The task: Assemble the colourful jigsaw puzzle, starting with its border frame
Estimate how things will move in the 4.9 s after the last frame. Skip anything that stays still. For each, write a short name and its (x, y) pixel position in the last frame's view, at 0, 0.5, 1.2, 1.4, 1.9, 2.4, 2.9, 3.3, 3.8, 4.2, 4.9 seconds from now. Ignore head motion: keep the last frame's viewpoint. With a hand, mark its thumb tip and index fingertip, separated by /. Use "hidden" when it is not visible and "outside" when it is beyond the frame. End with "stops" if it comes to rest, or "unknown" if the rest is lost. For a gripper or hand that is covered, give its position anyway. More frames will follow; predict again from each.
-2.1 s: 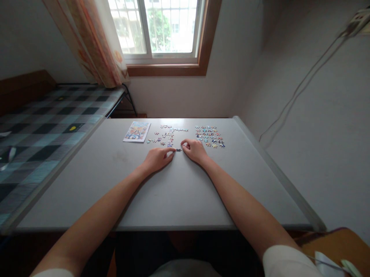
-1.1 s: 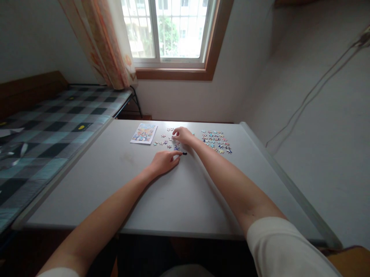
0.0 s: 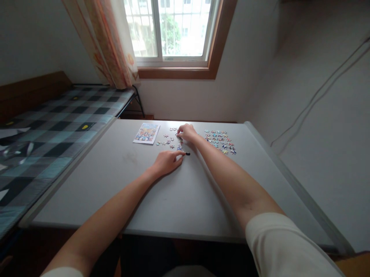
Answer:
blue and white jigsaw piece: (177, 136) (176, 135) (174, 133) (182, 134) (194, 149) (193, 150) (191, 153) stops
right hand: (177, 135)/(178, 134) (176, 136)/(175, 134) (176, 135)/(173, 132) (182, 135)/(181, 134) (194, 149)/(193, 148) (194, 149)/(192, 149) (193, 151)/(191, 152) (193, 152)/(191, 153) (193, 153)/(192, 154) (191, 154)/(190, 154) (197, 152)/(193, 151)

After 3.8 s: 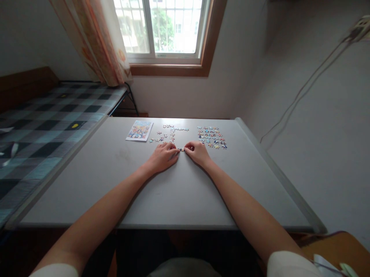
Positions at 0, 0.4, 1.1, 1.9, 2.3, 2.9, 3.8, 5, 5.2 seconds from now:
left hand: (178, 156)/(180, 153) (177, 156)/(181, 152) (176, 157)/(180, 151) (177, 157)/(179, 154) (177, 157)/(180, 153) (177, 156)/(180, 154) (177, 157)/(180, 154) (176, 155)/(180, 151) (169, 146)/(170, 141)

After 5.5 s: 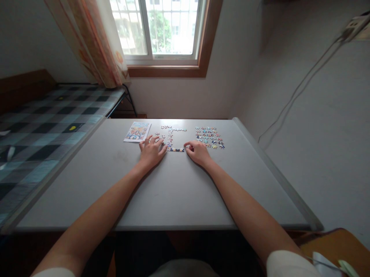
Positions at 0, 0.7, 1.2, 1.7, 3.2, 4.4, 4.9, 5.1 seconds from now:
dark blue patterned jigsaw piece: hidden hidden (158, 141) (157, 143) (176, 151) (181, 148) stops
left hand: (166, 146)/(164, 142) (167, 147)/(164, 143) (159, 144)/(158, 142) (158, 144)/(155, 144) (174, 153)/(174, 154) (177, 160)/(181, 153) stops
right hand: (187, 149)/(184, 147) (188, 148)/(184, 147) (188, 148)/(184, 148) (188, 148)/(184, 147) (178, 151)/(177, 153) (183, 149)/(182, 149) (184, 150)/(184, 149) (186, 148)/(185, 147)

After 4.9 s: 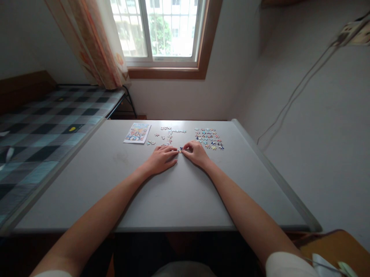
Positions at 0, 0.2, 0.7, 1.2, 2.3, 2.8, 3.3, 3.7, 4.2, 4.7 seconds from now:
left hand: (177, 160)/(181, 154) (176, 159)/(179, 155) (175, 159)/(179, 155) (175, 159)/(179, 154) (175, 159)/(179, 153) (168, 151)/(170, 144) (171, 154)/(173, 150) (172, 155)/(174, 153) stops

